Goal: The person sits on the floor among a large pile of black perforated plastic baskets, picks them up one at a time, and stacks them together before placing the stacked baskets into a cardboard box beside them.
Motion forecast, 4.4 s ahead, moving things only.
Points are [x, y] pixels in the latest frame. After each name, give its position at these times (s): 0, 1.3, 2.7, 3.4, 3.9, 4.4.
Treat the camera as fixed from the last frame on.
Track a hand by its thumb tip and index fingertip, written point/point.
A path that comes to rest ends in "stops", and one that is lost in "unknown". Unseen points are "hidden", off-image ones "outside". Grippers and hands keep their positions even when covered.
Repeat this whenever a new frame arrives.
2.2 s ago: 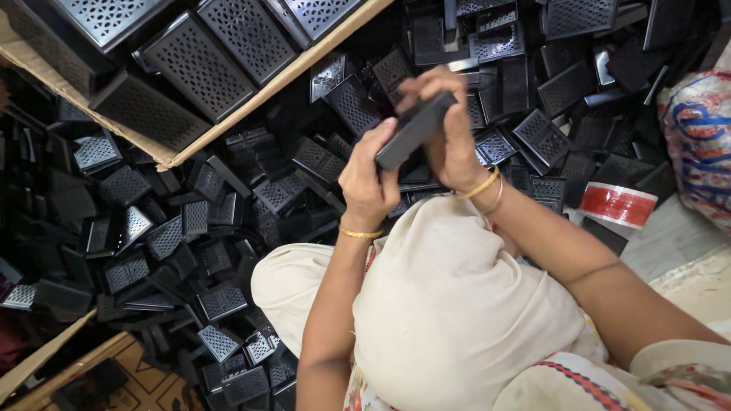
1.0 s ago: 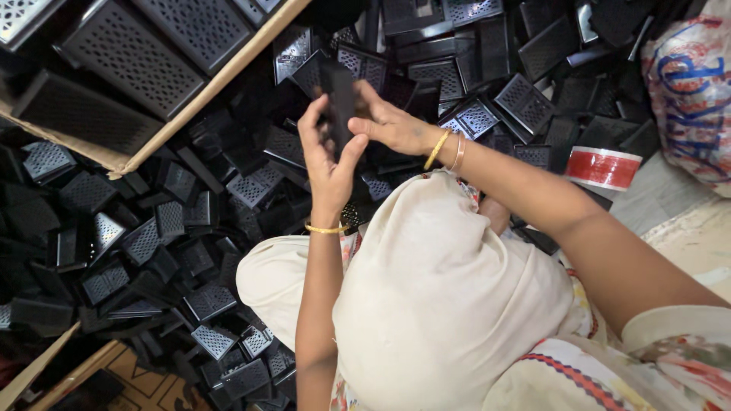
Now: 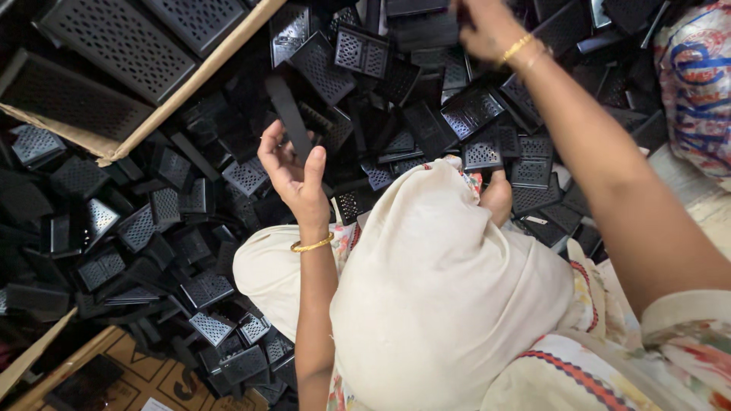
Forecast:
black perforated plastic basket: [289, 118] [365, 104] [404, 115] [400, 108] hidden hidden
black perforated plastic basket: hidden [472, 42] [419, 95] [401, 101] hidden hidden
black perforated plastic basket: hidden hidden hidden hidden [421, 38] [389, 77]
left hand: [322, 150]/[278, 124] [386, 140]/[341, 100] [423, 154]/[395, 104] [379, 136]/[361, 110] [314, 95]/[281, 73] [406, 105]/[370, 66]
right hand: [458, 23]/[460, 9] [465, 68]/[465, 22] [423, 143]/[432, 46] [421, 105]/[423, 81] [437, 47]/[435, 20] [399, 114]/[417, 88]

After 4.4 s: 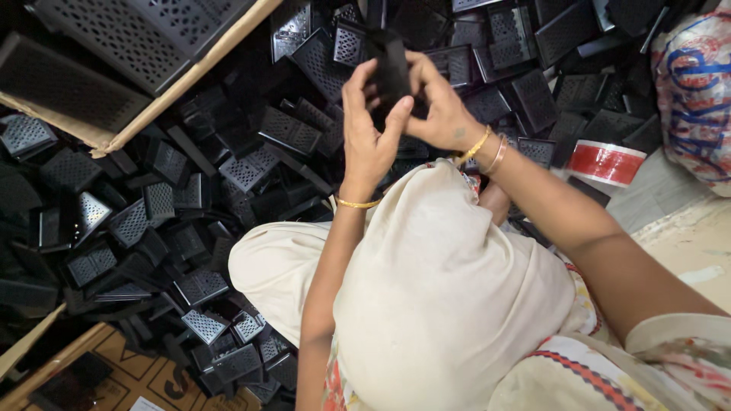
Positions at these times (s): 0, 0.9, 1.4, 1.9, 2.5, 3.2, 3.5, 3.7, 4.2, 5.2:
black perforated plastic basket: [389, 73] [405, 105] [412, 79] hidden hidden hidden hidden hidden hidden hidden
black perforated plastic basket: hidden hidden hidden [410, 58] [373, 98] [316, 106] [329, 97] [378, 94] [378, 100] hidden
black perforated plastic basket: hidden hidden hidden hidden hidden hidden [411, 33] [412, 74] [404, 87] hidden
left hand: [407, 102]/[371, 61] [415, 149]/[401, 95] [386, 113]/[381, 77] [147, 9]/outside [389, 130]/[362, 95] [346, 131]/[303, 106] [360, 124]/[321, 91] [393, 135]/[375, 90] [402, 138]/[385, 95] [132, 64]/outside
right hand: [399, 112]/[418, 86] [414, 153]/[409, 70] [429, 94]/[419, 37] [396, 89]/[412, 45] [394, 119]/[396, 109] unknown

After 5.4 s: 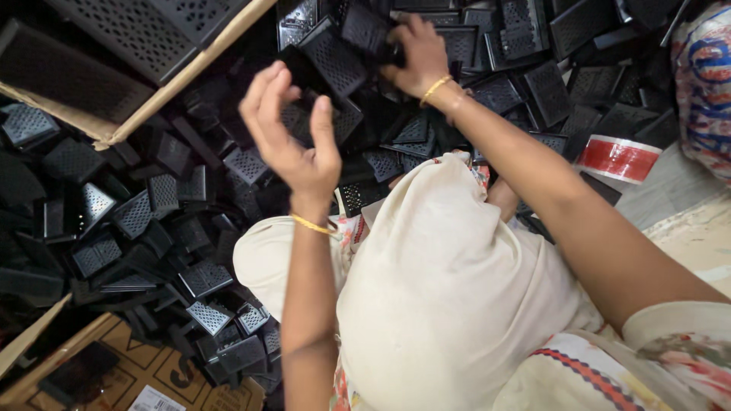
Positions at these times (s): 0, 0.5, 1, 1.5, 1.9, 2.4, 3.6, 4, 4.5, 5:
black perforated plastic basket: [371, 32] [287, 111] [289, 113] [323, 107] [391, 91] [400, 93] [439, 75] hidden hidden hidden
black perforated plastic basket: hidden hidden hidden [419, 56] [410, 63] [409, 77] [442, 72] hidden hidden hidden
black perforated plastic basket: hidden hidden hidden hidden hidden hidden hidden hidden [397, 123] [393, 109]
left hand: [321, 101]/[282, 76] [327, 135]/[267, 112] [329, 139]/[272, 116] [358, 133]/[304, 107] [422, 114]/[369, 77] [432, 124]/[382, 84] [416, 112]/[400, 80] [176, 67]/[68, 74] [392, 136]/[380, 107] [407, 135]/[376, 95]
right hand: [383, 75]/[389, 40] [417, 96]/[414, 52] [472, 24]/outside [424, 59]/[434, 47] [435, 60]/[410, 54] [444, 86]/[414, 67] [521, 11]/[464, 38] [454, 131]/[466, 79] [404, 147]/[404, 99] [393, 105]/[389, 95]

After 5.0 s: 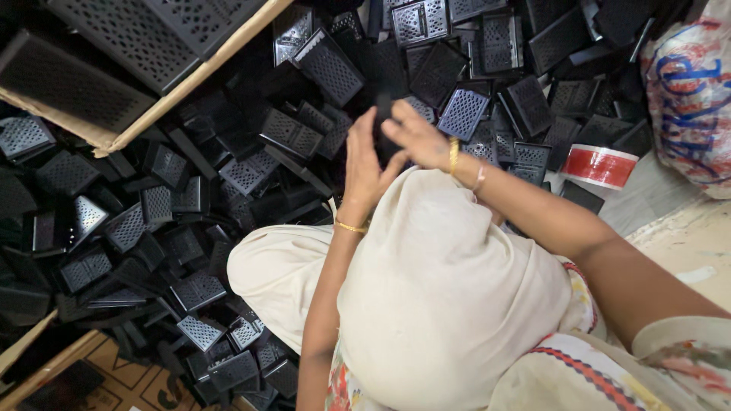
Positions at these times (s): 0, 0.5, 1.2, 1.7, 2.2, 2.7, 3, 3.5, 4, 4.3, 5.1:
black perforated plastic basket: [387, 126] [287, 127] [294, 99] [298, 86] [336, 79] [343, 81] [352, 58] hidden hidden hidden hidden
black perforated plastic basket: hidden hidden [350, 11] [351, 25] [364, 49] [354, 65] [359, 54] hidden hidden hidden hidden
black perforated plastic basket: hidden hidden hidden hidden hidden hidden hidden [344, 38] [344, 38] [351, 57] [272, 95]
left hand: [400, 151]/[372, 113] [309, 130]/[272, 122] [316, 99]/[274, 95] [327, 91]/[279, 77] [362, 107]/[330, 70] [370, 112]/[336, 74] [368, 103]/[327, 64] [304, 91]/[270, 72] [311, 101]/[305, 93] [321, 107]/[308, 96] [305, 105]/[280, 91]
right hand: [388, 123]/[383, 113] [341, 89]/[346, 64] [344, 49]/[371, 31] [366, 54]/outside [380, 82]/outside [380, 107]/outside [380, 23]/outside outside [342, 77]/[359, 32] [363, 57]/[366, 46] [395, 72]/[386, 49]

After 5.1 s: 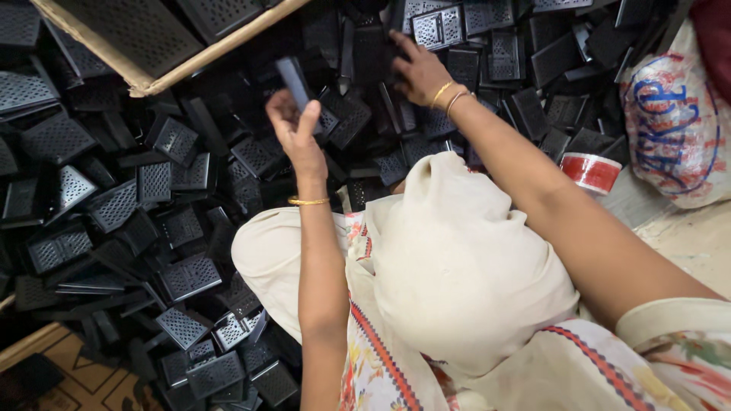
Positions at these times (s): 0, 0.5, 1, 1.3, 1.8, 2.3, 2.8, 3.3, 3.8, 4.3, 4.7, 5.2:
black perforated plastic basket: [294, 83] [315, 87] [348, 97] [349, 92] [353, 90] [349, 62] hidden hidden hidden hidden hidden hidden
black perforated plastic basket: hidden [407, 60] [377, 71] [364, 71] [365, 74] [359, 58] hidden hidden hidden hidden hidden hidden
black perforated plastic basket: hidden hidden hidden hidden hidden hidden hidden [370, 59] [387, 104] [299, 107] [318, 98] [345, 100]
black perforated plastic basket: hidden hidden hidden hidden hidden hidden hidden hidden hidden hidden [423, 64] [357, 87]
left hand: [313, 104]/[289, 90] [335, 104]/[305, 86] [366, 124]/[342, 91] [369, 126]/[346, 89] [378, 124]/[350, 86] [354, 104]/[332, 79] [318, 96]/[290, 75] [314, 94]/[306, 84] [353, 103]/[343, 84] [285, 105]/[278, 89] [332, 123]/[302, 88] [366, 129]/[338, 91]
right hand: [396, 85]/[389, 63] [414, 89]/[418, 76] [385, 103]/[374, 22] [380, 107]/[373, 15] [385, 106]/[364, 21] [385, 49]/[375, 20] [391, 40]/[394, 6] [370, 124]/[358, 84] [380, 71]/[378, 55] [414, 71]/[397, 32] [424, 86]/[419, 50] [373, 124]/[367, 39]

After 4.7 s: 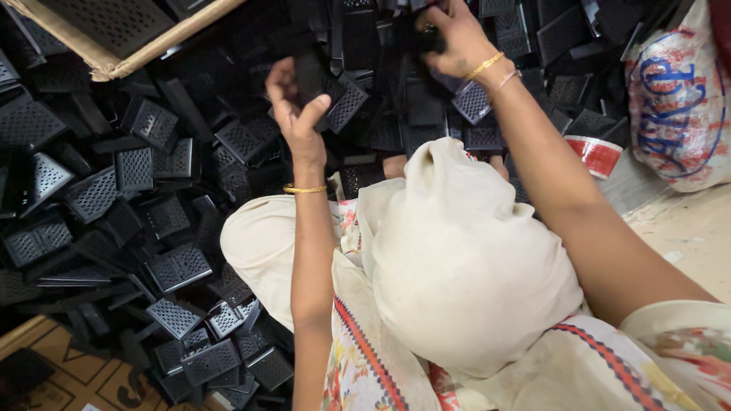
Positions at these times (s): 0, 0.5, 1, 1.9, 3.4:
black perforated plastic basket: [308, 74] [338, 76] [334, 76] [333, 79] [354, 62]
black perforated plastic basket: [420, 37] [350, 62] [345, 66] [341, 74] [357, 62]
left hand: [324, 101]/[291, 63] [360, 108]/[330, 66] [359, 110]/[319, 72] [359, 114]/[315, 76] [366, 107]/[338, 63]
right hand: [421, 61]/[416, 22] [368, 103]/[361, 9] [360, 104]/[359, 1] [359, 110]/[348, 12] [368, 45]/[358, 10]

